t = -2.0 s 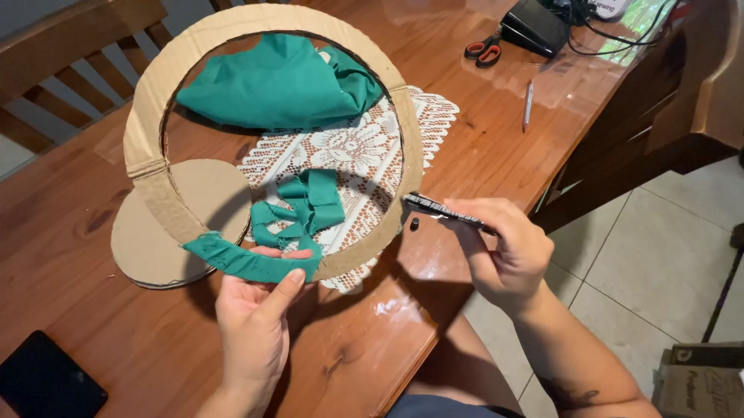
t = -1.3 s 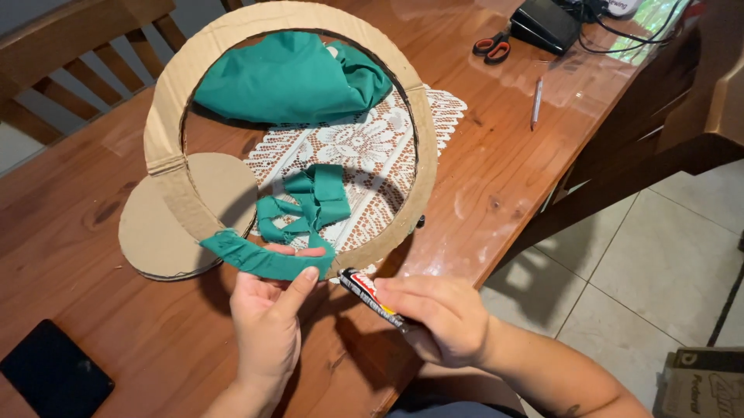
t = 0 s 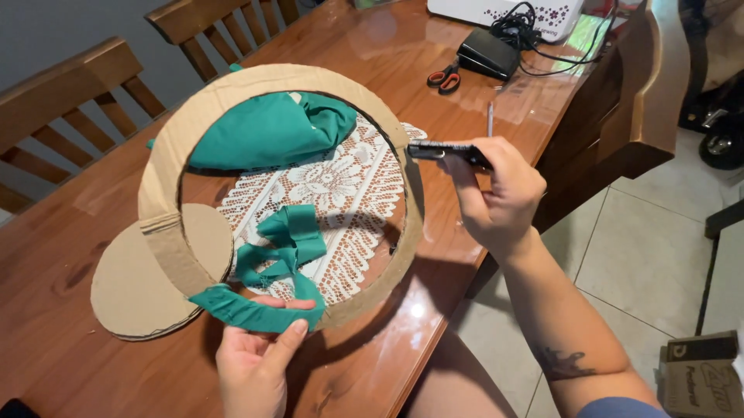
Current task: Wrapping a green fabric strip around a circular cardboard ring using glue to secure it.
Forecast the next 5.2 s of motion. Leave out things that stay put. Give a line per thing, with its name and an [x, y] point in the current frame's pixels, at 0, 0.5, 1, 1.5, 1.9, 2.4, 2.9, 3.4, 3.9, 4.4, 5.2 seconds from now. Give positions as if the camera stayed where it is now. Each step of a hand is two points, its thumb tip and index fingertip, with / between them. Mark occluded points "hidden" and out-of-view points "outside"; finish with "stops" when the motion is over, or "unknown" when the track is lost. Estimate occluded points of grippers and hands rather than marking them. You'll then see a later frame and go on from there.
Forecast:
cardboard ring: [281, 197] [287, 200] [300, 202] [312, 204] [320, 208] [332, 211] [340, 214] [348, 217] [354, 220] [358, 220] [361, 220]
black Unipox glue tube: [446, 152] [440, 129] [442, 106] [438, 85] [417, 82] [406, 70] [391, 79] [354, 105] [313, 138] [286, 193] [365, 106]
left hand: [305, 322]/[279, 307] [307, 325]/[285, 310] [315, 330]/[294, 313] [320, 332]/[300, 315] [323, 334]/[305, 318] [329, 336]/[311, 319] [332, 337]/[314, 320] [336, 337]/[322, 321] [338, 337]/[326, 317] [338, 336]/[334, 320] [339, 336]/[330, 321]
right hand: [453, 155]/[452, 153] [447, 131]/[445, 133] [448, 107]/[447, 115] [443, 88]/[444, 105] [423, 84]/[423, 94] [414, 69]/[417, 83] [400, 81]/[403, 92] [358, 107]/[361, 114] [314, 144]/[319, 142] [287, 202]/[293, 185] [372, 107]/[372, 119]

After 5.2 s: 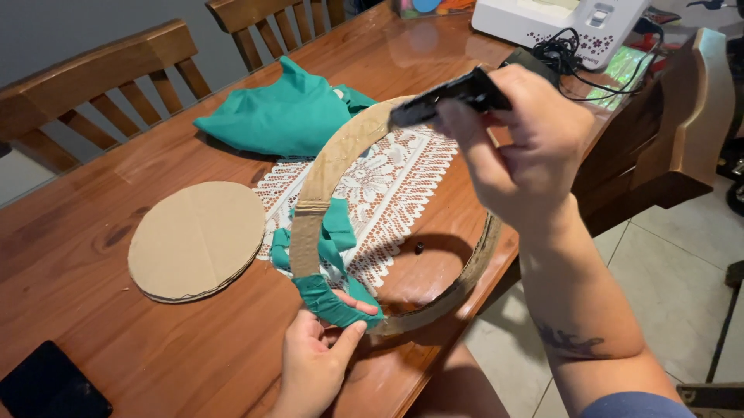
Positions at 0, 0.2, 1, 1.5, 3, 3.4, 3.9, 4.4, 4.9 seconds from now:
cardboard ring: [398, 215] [396, 215] [375, 207] [353, 196] [292, 165] [272, 136] [269, 149] [253, 165] [296, 164]
black Unipox glue tube: [445, 99] [453, 97] [520, 96] [540, 120] [488, 252] [475, 235] [470, 232] [407, 305] [359, 307]
small black glue cap: [418, 248] [418, 248] [418, 248] [418, 248] [418, 248] [418, 248] [418, 248] [418, 248] [410, 269]
left hand: [365, 323]/[357, 307] [362, 323]/[355, 306] [352, 322]/[341, 305] [345, 317]/[326, 301] [302, 300]/[282, 275] [309, 298]/[286, 286] [294, 291]/[272, 271] [284, 270]/[262, 260] [325, 261]/[300, 249]
right hand: [453, 100]/[447, 113] [457, 98]/[455, 115] [526, 93]/[525, 106] [544, 119]/[547, 122] [496, 264]/[500, 251] [491, 239]/[485, 229] [479, 245]/[484, 236] [405, 333]/[401, 312] [419, 256]/[409, 249]

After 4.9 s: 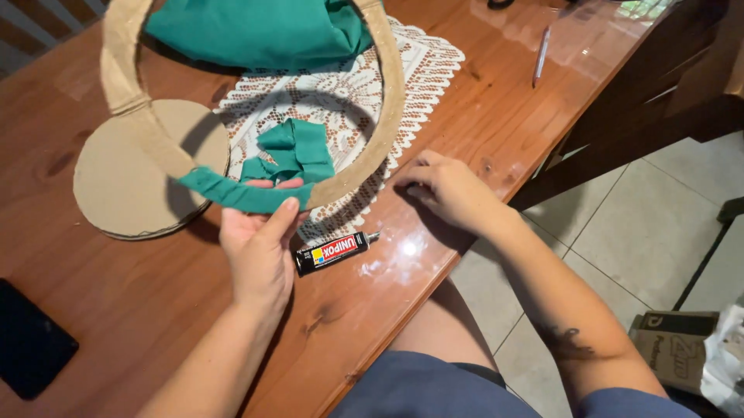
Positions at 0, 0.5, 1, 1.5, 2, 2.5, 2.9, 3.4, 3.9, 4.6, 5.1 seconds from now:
cardboard ring: [252, 75] [288, 101] [285, 101] [285, 101] [283, 94] [211, 32] [197, 29] [167, 19] [203, 10] outside outside
black Unipox glue tube: [334, 251] [334, 251] [335, 253] [334, 257] [343, 242] [388, 129] stops
small black glue cap: [397, 208] [384, 235] [372, 243] [364, 252] [376, 236] [432, 133] stops
long green fabric strip: [293, 151] [293, 151] [293, 151] [293, 151] [293, 151] [293, 151] [293, 151] [306, 211] [313, 226] [430, 218] [342, 163]
left hand: [296, 198]/[268, 184] [317, 208]/[292, 194] [317, 209]/[293, 195] [318, 209]/[293, 195] [315, 203]/[289, 189] [261, 193]/[227, 171] [253, 199]/[221, 179] [255, 196]/[217, 174] [267, 192]/[231, 180] [185, 157]/[144, 152] [95, 140]/[39, 144]
right hand: [408, 192]/[397, 184] [382, 237]/[383, 231] [374, 250]/[372, 239] [367, 252]/[381, 251] [382, 236]/[397, 245] [355, 192]/[365, 128] [280, 215]/[275, 212] [293, 236]/[280, 247] [302, 257]/[284, 265] [642, 333]/[655, 335] unknown

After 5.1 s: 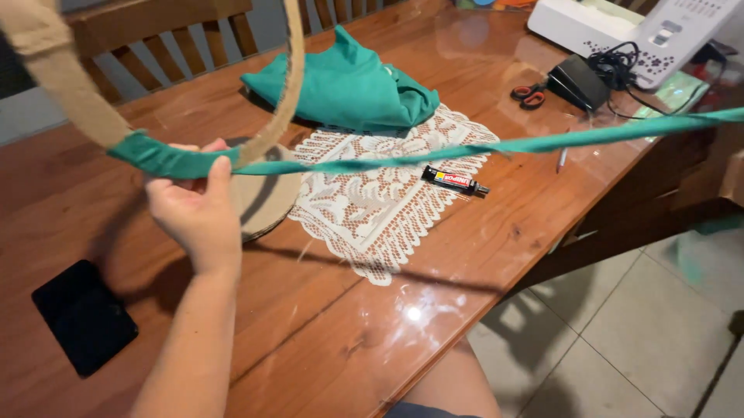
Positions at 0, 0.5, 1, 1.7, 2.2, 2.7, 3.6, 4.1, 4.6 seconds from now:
cardboard ring: [157, 33] [287, 47] [293, 53] [395, 99] [415, 113] [338, 64] [268, 45] [337, 68] [382, 86]
long green fabric strip: [409, 204] [336, 136] [329, 151] [382, 195] [412, 210] [362, 201] [351, 225] [381, 237] [389, 222]
left hand: [228, 156]/[193, 152] [301, 185]/[274, 175] [307, 194]/[275, 180] [345, 233]/[320, 206] [359, 243]/[333, 213] [316, 219]/[283, 193] [305, 202]/[267, 187] [340, 217]/[317, 193] [342, 223]/[317, 207]

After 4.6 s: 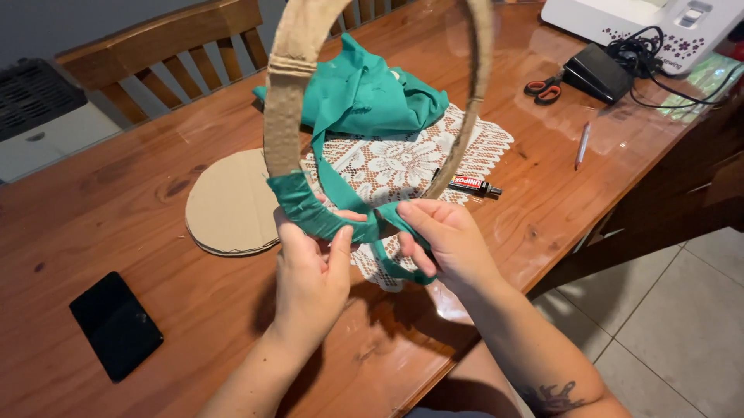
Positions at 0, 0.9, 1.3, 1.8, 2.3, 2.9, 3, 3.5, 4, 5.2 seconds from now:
cardboard ring: [378, 93] [378, 156] [248, 86] [256, 82] [317, 108] [422, 141] [420, 142] [372, 77] [320, 54] [375, 108]
long green fabric strip: [393, 226] [384, 235] [409, 206] [396, 280] [322, 151] [353, 233] [364, 233] [355, 215] [352, 257] [395, 246]
left hand: [344, 230]/[319, 215] [353, 235]/[332, 209] [262, 195]/[236, 180] [259, 199]/[234, 179] [297, 213]/[276, 187] [326, 274]/[305, 229] [325, 275]/[307, 232] [317, 257]/[285, 215] [316, 232]/[280, 209] [345, 237]/[320, 207]
right hand: [402, 208]/[395, 225] [397, 230]/[387, 232] [512, 209]/[501, 192] [452, 242]/[445, 261] [401, 240]/[398, 232] [362, 237]/[351, 235] [380, 219]/[377, 224] [382, 242]/[372, 253] [352, 288]/[337, 292] [414, 237]/[397, 220]

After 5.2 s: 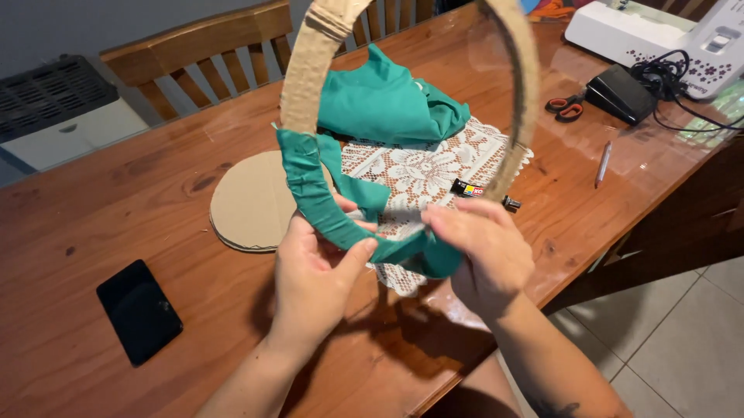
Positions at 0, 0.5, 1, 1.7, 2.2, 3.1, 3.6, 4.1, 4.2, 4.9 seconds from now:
cardboard ring: [408, 116] [402, 166] [406, 167] [306, 85] [331, 104] [339, 113] [329, 108] [273, 63] [273, 59] [264, 55]
long green fabric strip: [421, 250] [402, 238] [421, 229] [370, 247] [382, 177] [399, 211] [380, 169] [362, 197] [362, 200] [346, 243]
left hand: [371, 239]/[348, 208] [372, 246]/[352, 203] [377, 251]/[348, 204] [303, 211]/[262, 165] [316, 221]/[280, 174] [323, 225]/[290, 177] [317, 222]/[284, 175] [298, 208]/[247, 170] [301, 213]/[247, 173] [307, 213]/[261, 189]
right hand: [441, 242]/[425, 225] [418, 218]/[397, 216] [446, 203]/[437, 202] [407, 317]/[413, 309] [407, 154]/[392, 135] [409, 183]/[430, 178] [397, 140]/[419, 141] [324, 234]/[328, 171] [320, 213]/[314, 186] [339, 246]/[351, 260]

